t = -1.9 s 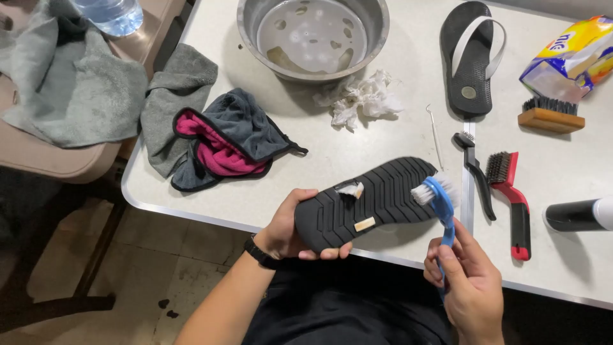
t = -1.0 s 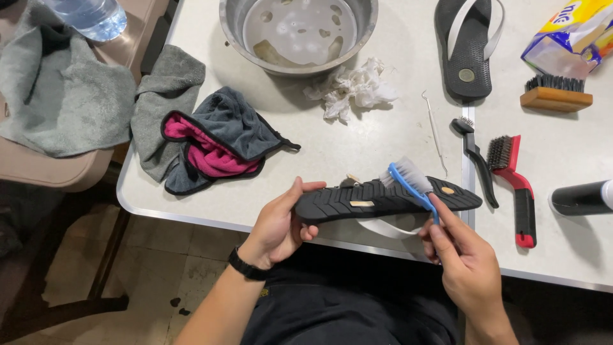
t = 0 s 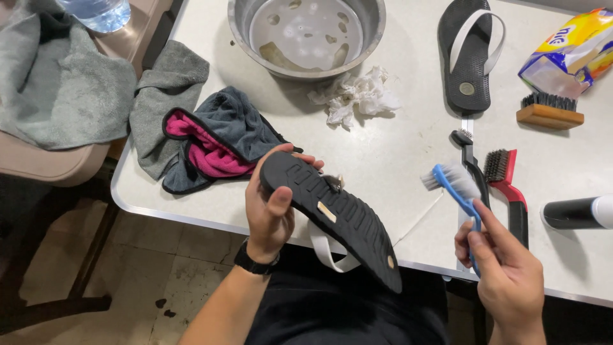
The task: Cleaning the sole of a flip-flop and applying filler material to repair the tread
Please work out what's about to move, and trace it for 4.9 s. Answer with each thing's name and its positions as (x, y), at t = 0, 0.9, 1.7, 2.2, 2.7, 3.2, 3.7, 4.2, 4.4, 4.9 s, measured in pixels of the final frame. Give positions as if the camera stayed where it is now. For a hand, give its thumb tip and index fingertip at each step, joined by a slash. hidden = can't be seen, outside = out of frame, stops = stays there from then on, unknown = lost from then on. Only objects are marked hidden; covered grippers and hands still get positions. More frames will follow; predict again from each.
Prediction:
black flip-flop with white strap: (335, 218) (336, 228) (331, 220) (332, 220) (331, 221) (331, 219) (331, 218) (328, 219) (327, 217) (278, 215)
blue long-handled brush: (474, 215) (421, 208) (414, 209) (400, 216) (401, 215) (399, 215) (403, 217) (411, 211) (415, 204) (411, 204)
left hand: (286, 188)/(292, 150) (354, 136)/(344, 154) (349, 137)/(327, 157) (347, 136)/(325, 157) (348, 135)/(326, 158) (347, 134)/(327, 159) (344, 134)/(321, 156) (342, 131)/(334, 156) (337, 129)/(346, 147) (286, 116)/(336, 117)
right hand: (473, 235)/(476, 202) (425, 222)/(412, 198) (420, 224)/(410, 197) (406, 232)/(396, 206) (408, 232)/(397, 203) (401, 230)/(395, 203) (409, 235)/(401, 209) (419, 230)/(412, 202) (421, 222)/(415, 194) (408, 221)/(413, 191)

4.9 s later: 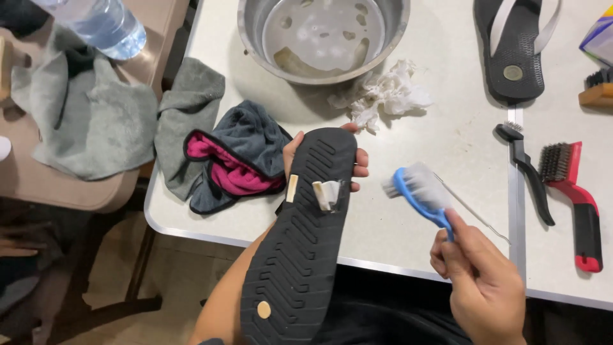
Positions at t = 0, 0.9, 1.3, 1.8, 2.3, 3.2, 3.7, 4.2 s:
black flip-flop with white strap: (302, 240) (308, 240) (303, 240) (308, 239) (306, 229) (322, 230) (357, 228) (360, 227)
blue long-handled brush: (448, 226) (394, 225) (406, 212) (398, 220) (457, 204) (453, 216) stops
crumpled white tissue: (406, 97) (406, 97) (406, 97) (406, 97) (406, 97) (415, 142) (383, 181) (384, 179)
left hand: (303, 135)/(356, 130) (311, 131)/(360, 131) (318, 133)/(367, 136) (318, 131)/(364, 133) (286, 130)/(333, 121) (301, 128)/(349, 120) (321, 135)/(351, 125) (325, 134)/(349, 126)
right hand: (445, 244)/(450, 209) (399, 245)/(393, 213) (411, 234)/(406, 203) (401, 240)/(396, 208) (451, 216)/(455, 196) (423, 133)/(433, 127) (384, 168)/(372, 149) (374, 190)/(379, 153)

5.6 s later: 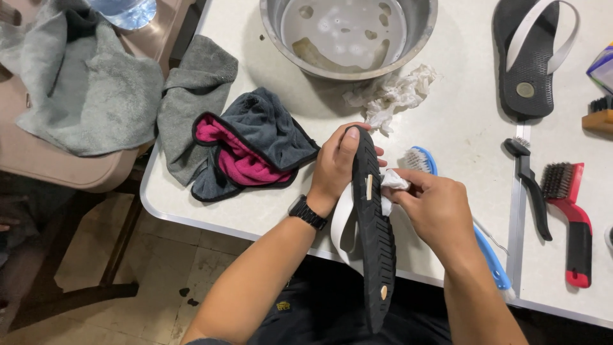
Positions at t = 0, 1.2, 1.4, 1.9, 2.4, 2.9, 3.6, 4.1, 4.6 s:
crumpled white tissue: (392, 187) (398, 184) (397, 180) (401, 184) (403, 187) (405, 190) (423, 193) (398, 182) (394, 187)
left hand: (359, 127)/(378, 127) (364, 138)/(382, 134) (364, 138)/(382, 135) (360, 139)/(381, 135) (362, 138)/(386, 133) (362, 139)/(388, 134) (359, 139)/(386, 133) (353, 140)/(381, 133) (349, 139)/(378, 132)
right hand: (390, 191)/(395, 172) (390, 186)/(398, 181) (392, 185)/(399, 184) (393, 188)/(395, 174) (406, 183)/(396, 170) (407, 188)/(404, 178) (416, 187)/(428, 181) (401, 182)/(407, 178) (392, 193)/(398, 184)

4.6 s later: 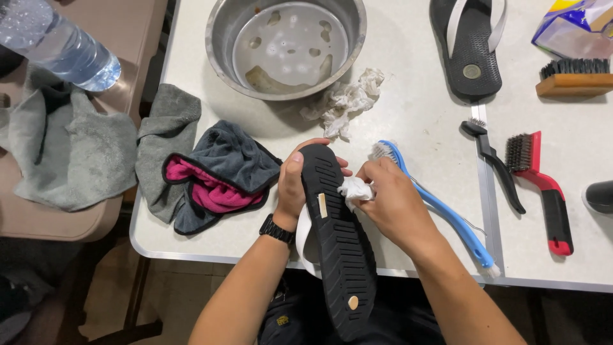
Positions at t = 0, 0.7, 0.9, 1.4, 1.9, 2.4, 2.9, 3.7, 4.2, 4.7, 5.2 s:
black flip-flop with white strap: (340, 241) (336, 240) (335, 235) (327, 236) (317, 239) (315, 241) (315, 245) (316, 248) (331, 253) stops
crumpled white tissue: (355, 190) (399, 173) (395, 177) (370, 221) (374, 221) (342, 208) (347, 232) (362, 232) (370, 228) (364, 217) (360, 220)
left hand: (299, 154)/(329, 141) (294, 159)/(331, 142) (293, 158)/(331, 140) (282, 152)/(324, 138) (285, 155)/(328, 143) (284, 153)/(327, 144) (292, 157)/(336, 150) (316, 166)/(358, 166) (344, 167)/(370, 172) stops
right hand: (356, 195)/(360, 186) (388, 170)/(403, 175) (386, 181)/(395, 177) (360, 219)/(356, 199) (371, 222)/(366, 205) (354, 214)/(340, 191) (356, 241)/(345, 215) (381, 230)/(356, 223) (397, 236)/(367, 220) (373, 234)/(363, 216) (364, 231)/(358, 224)

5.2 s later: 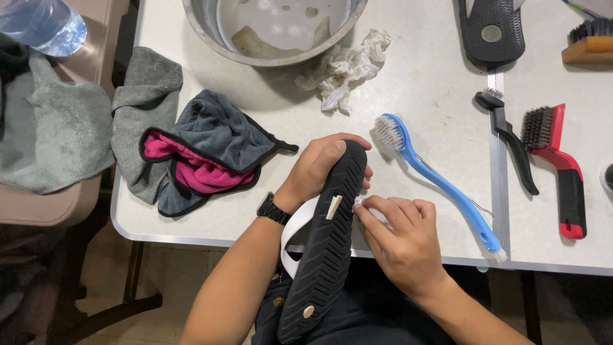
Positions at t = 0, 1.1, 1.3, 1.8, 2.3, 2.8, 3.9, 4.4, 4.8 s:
black flip-flop with white strap: (328, 241) (335, 241) (334, 240) (334, 243) (331, 237) (334, 235) (336, 304) outside (315, 288)
crumpled white tissue: (360, 203) (376, 214) (375, 214) (379, 224) (434, 212) (381, 224) (393, 288) outside (382, 306)
left hand: (346, 141)/(370, 150) (346, 140)/(370, 147) (345, 138)/(367, 145) (347, 139)/(369, 146) (331, 143)/(368, 141) (336, 143)/(370, 141) (262, 216)/(327, 197) outside (277, 323)/(231, 284)
right hand: (364, 215)/(357, 207) (364, 207)/(365, 201) (373, 208)/(371, 189) (376, 220)/(379, 185) (420, 207)/(400, 196) (368, 226)/(357, 209) (374, 275)/(364, 286) (424, 342)/(415, 316) (379, 284)/(371, 260)

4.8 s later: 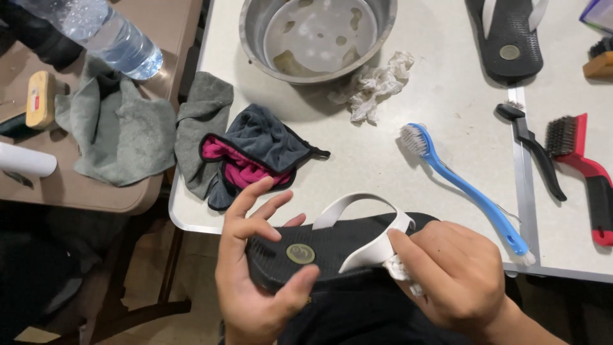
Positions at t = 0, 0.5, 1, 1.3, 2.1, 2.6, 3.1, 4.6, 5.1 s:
black flip-flop with white strap: (345, 249) (326, 236) (322, 216) (321, 209) (328, 228) (337, 222) (343, 227) (369, 215) (380, 203)
crumpled white tissue: (402, 272) (384, 282) (367, 217) (321, 231) (341, 262) (335, 239) (341, 263) (449, 78) (502, 119)
left hand: (315, 267)/(280, 237) (304, 275)/(280, 267) (285, 219)/(265, 223) (290, 216)/(267, 222) (311, 243)/(282, 247) (317, 235)/(290, 243) (320, 246)/(294, 248) (337, 290)/(309, 243) (338, 256)/(315, 222)
right hand: (399, 253)/(393, 234) (413, 285)/(386, 246) (405, 236)/(370, 210) (355, 228)/(323, 214) (343, 249)/(363, 254) (346, 245)/(360, 258) (353, 248)/(346, 253) (467, 97)/(448, 75) (515, 122)/(504, 111)

